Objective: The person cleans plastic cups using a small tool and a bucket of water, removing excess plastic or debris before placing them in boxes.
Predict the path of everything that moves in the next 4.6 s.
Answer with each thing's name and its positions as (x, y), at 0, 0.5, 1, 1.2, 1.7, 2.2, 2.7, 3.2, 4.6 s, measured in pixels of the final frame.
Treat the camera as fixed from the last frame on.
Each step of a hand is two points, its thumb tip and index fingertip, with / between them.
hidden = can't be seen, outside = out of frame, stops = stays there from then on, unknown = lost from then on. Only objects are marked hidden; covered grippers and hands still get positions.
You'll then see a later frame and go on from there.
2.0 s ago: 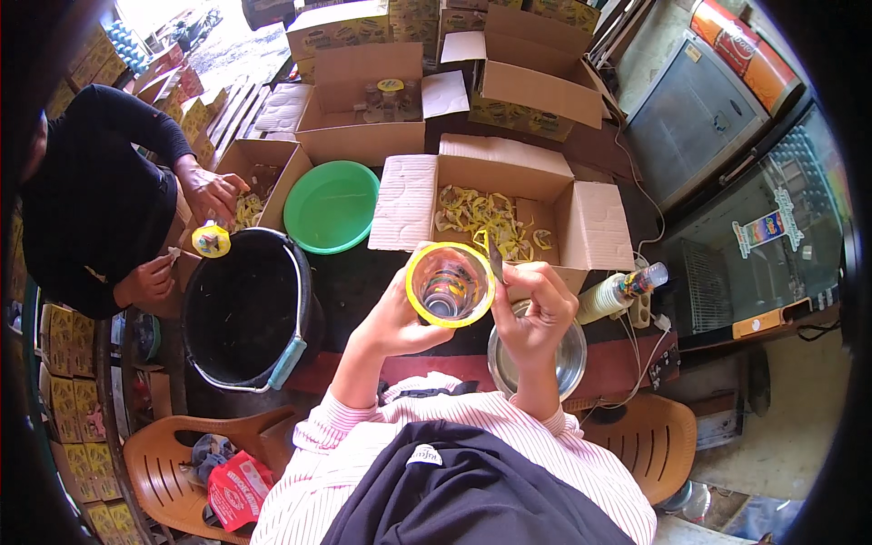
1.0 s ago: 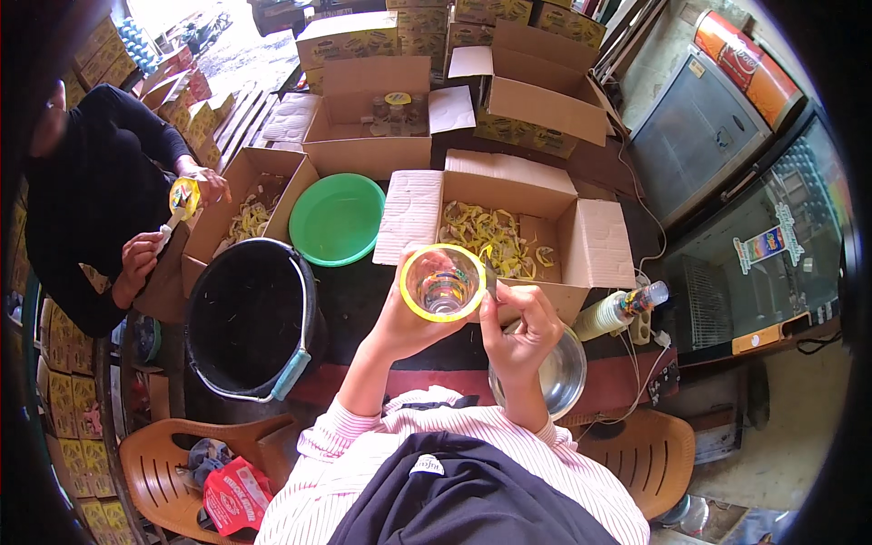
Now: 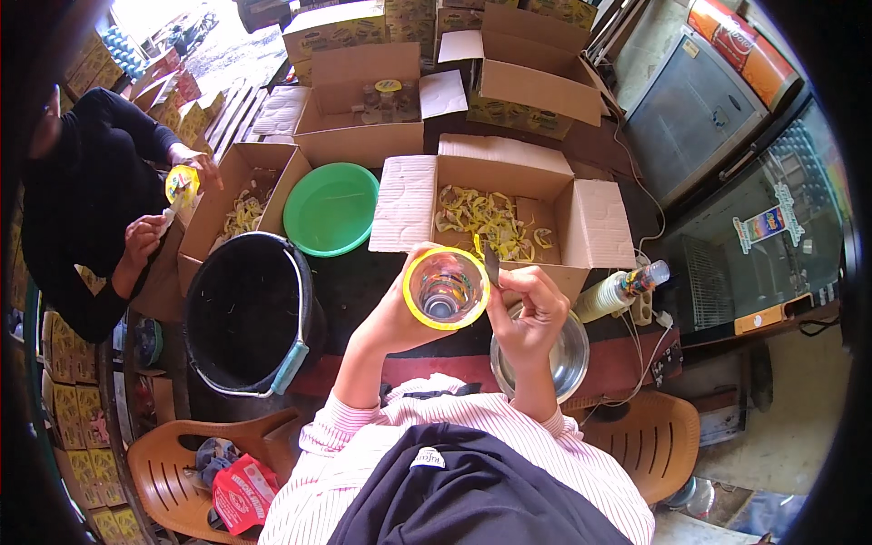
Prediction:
clear printed plastic cup with yellow rim: (446, 290) (443, 295) (437, 297) (449, 290) (455, 272) (455, 277) (458, 278) (448, 270) (441, 263)
small metal cutter blade: (492, 264) (487, 264) (480, 268) (491, 258) (503, 260) (502, 254) (504, 255) (537, 194) (490, 258)
left hand: (464, 325)/(451, 254) (461, 332)/(454, 260) (450, 337)/(452, 266) (468, 332)/(454, 254) (478, 305)/(456, 239) (476, 310)/(459, 248) (479, 315)/(468, 251) (466, 302)/(459, 243) (469, 298)/(449, 235)
right hand: (489, 287)/(495, 275) (487, 287)/(492, 275) (483, 287)/(487, 275) (490, 281)/(496, 268) (499, 280)/(506, 267) (497, 276)/(504, 262) (498, 276)/(508, 263) (528, 212)/(536, 203) (484, 271)/(496, 262)

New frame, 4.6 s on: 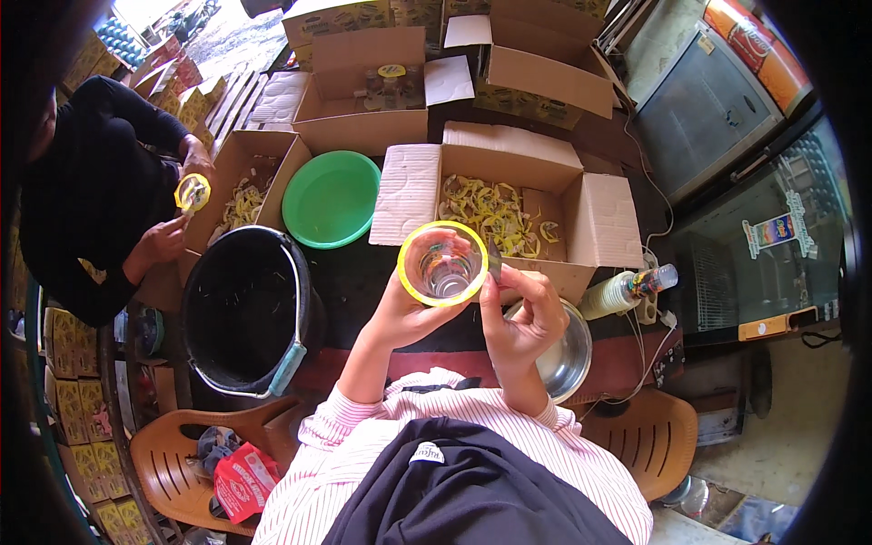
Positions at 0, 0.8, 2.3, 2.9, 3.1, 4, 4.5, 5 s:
clear printed plastic cup with yellow rim: (443, 266) (449, 274) (370, 335) (227, 304) (235, 305) (244, 311) (249, 313) (261, 309)
small metal cutter blade: (495, 263) (505, 251) (532, 331) (538, 340) (545, 345) (506, 322) (506, 326) (499, 334)
left hand: (472, 302)/(452, 236) (474, 313)/(461, 246) (322, 325)/(347, 274) (208, 318)/(221, 289) (218, 316)/(227, 292) (217, 328)/(225, 307) (224, 324)/(237, 302) (233, 319)/(246, 299)
right hand: (487, 276)/(501, 269) (492, 272)/(509, 260) (528, 339)/(540, 322) (531, 352)/(545, 331) (544, 355)/(554, 333) (501, 323)/(527, 308) (516, 318)/(536, 311) (298, 335)/(296, 271)

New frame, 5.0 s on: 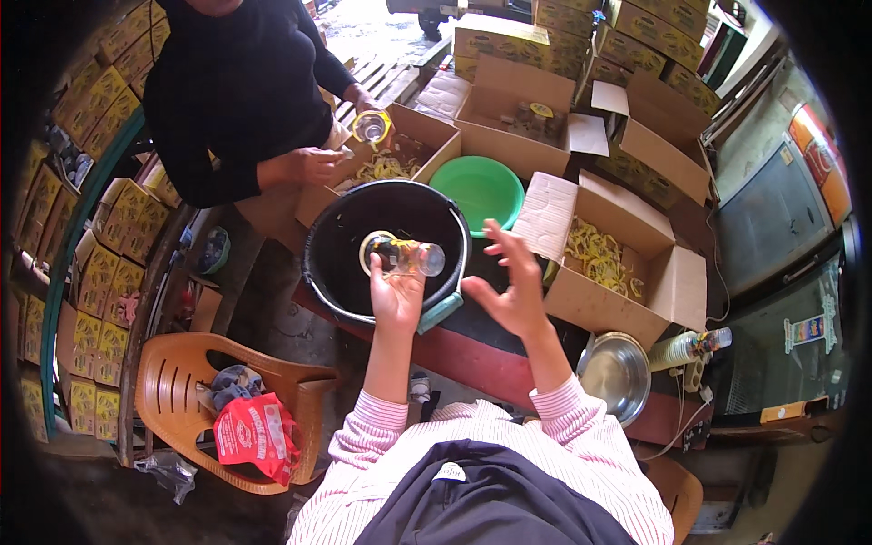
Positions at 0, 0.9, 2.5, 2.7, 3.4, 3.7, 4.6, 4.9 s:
clear printed plastic cup with yellow rim: (403, 256) (446, 228) (704, 335) (705, 338) (712, 340) stops
left hand: (370, 255)/(396, 240) (360, 267)/(381, 255) (332, 260)/(339, 254) (342, 262)/(349, 256) (386, 295)/(374, 278) (388, 304)/(381, 287) (392, 314)/(382, 294) (393, 310)/(382, 293)
right hand: (469, 279)/(496, 224) (466, 251)/(474, 222) (711, 327)/(729, 321) (708, 329)/(733, 331) (649, 239)/(663, 227) (578, 169)/(585, 156) (531, 140)/(533, 122) (536, 138)/(538, 124)

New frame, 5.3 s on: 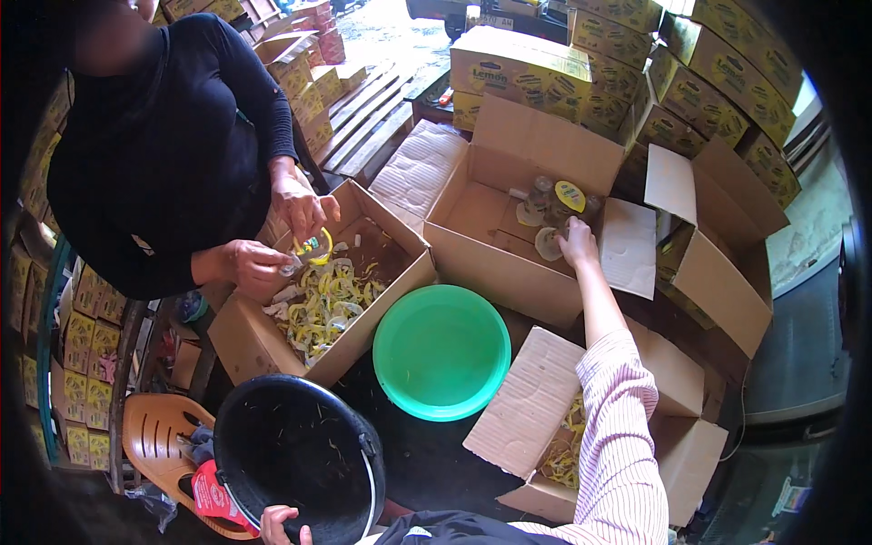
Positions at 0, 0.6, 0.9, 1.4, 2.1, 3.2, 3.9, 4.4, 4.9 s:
small metal cutter blade: (536, 544) (536, 544) (536, 544) (536, 544) (557, 513) (282, 500) (293, 498) (281, 503) (287, 496)
plastic cup with yellow lemon foil lid: (561, 234) (502, 429) outside outside (287, 468) (297, 488) stops
left hand: (305, 524)/(294, 510) (301, 517)/(287, 510) outside outside (312, 484)/(285, 452) (329, 501)/(279, 470) stops
right hand: (555, 237)/(568, 222) (556, 444)/(547, 427) outside (547, 541)/(558, 536) (559, 514)/(574, 506) (315, 522)/(279, 509) (335, 528)/(303, 511) (322, 532)/(294, 515) (320, 523)/(293, 505)

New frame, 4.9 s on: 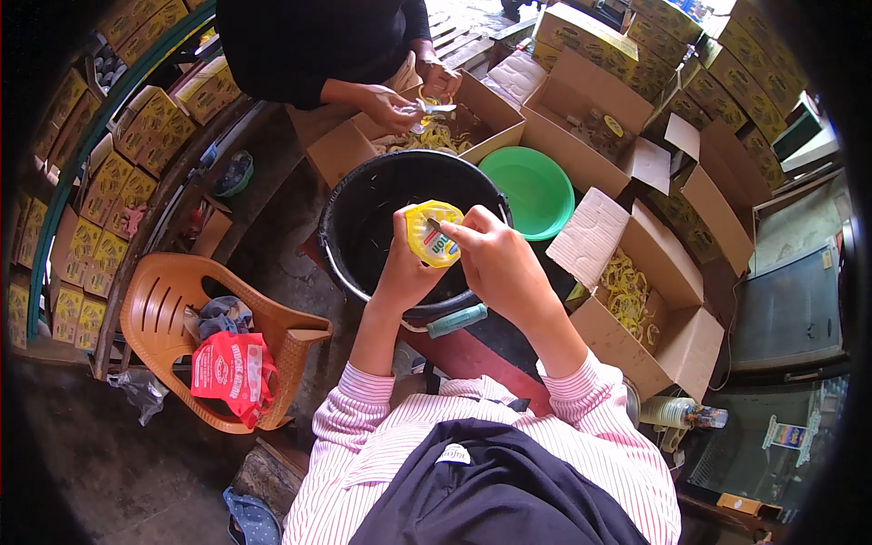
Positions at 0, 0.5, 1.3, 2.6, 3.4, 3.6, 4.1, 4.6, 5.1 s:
small metal cutter blade: (437, 226) (465, 246) (485, 249) (445, 234) (443, 234) (446, 233) (539, 241) (560, 309) (537, 317)
plastic cup with yellow lemon foil lid: (433, 236) (427, 231) (416, 255) (439, 242) (441, 242) (440, 241) (441, 243) (410, 250) (403, 248)
left hand: (458, 254)/(425, 213) (452, 252)/(419, 208) (441, 267)/(427, 226) (460, 264)/(441, 219) (463, 265)/(444, 222) (462, 267)/(443, 222) (455, 264)/(437, 221) (440, 263)/(436, 224) (419, 256)/(434, 236)
right hand: (467, 254)/(447, 229) (504, 266)/(481, 246) (515, 257)/(502, 248) (465, 243)/(446, 233) (466, 242)/(453, 233) (470, 238)/(459, 230) (565, 254)/(556, 244) (562, 319)/(568, 302) (542, 327)/(549, 310)

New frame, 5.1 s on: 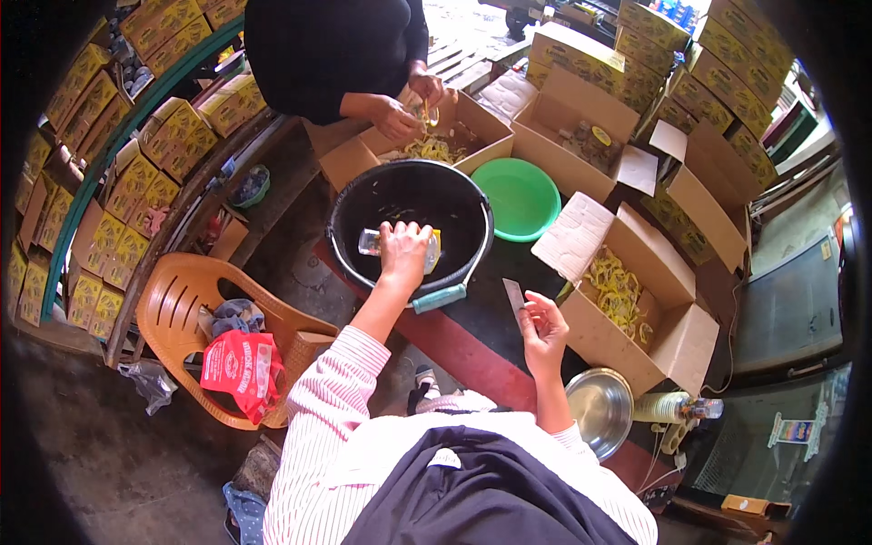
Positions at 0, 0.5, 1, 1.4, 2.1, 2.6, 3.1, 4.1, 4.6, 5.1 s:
small metal cutter blade: (515, 300) (536, 303) (550, 312) (562, 308) (567, 304) (566, 306) (553, 307) (479, 228) (459, 215) (462, 216)
plastic cup with yellow lemon foil lid: (401, 245) (402, 240) (394, 231) (385, 250) (400, 266) (409, 263) (419, 258) (439, 237) (445, 235) (447, 236)
left hand: (415, 253)/(427, 235) (413, 251)/(425, 232) (408, 231)/(416, 209) (398, 272)/(396, 239) (405, 280)/(393, 255) (415, 286)/(397, 267) (425, 273)/(413, 245) (463, 261)/(432, 217) (447, 262)/(434, 219) (460, 261)/(432, 221)
right hand: (521, 311)/(527, 295) (542, 315)/(546, 300) (555, 324)/(560, 310) (568, 322)/(573, 309) (572, 321)/(577, 308) (570, 320)/(577, 305) (551, 323)/(562, 305) (509, 233)/(500, 224) (488, 224)/(476, 209) (486, 219)/(469, 192)

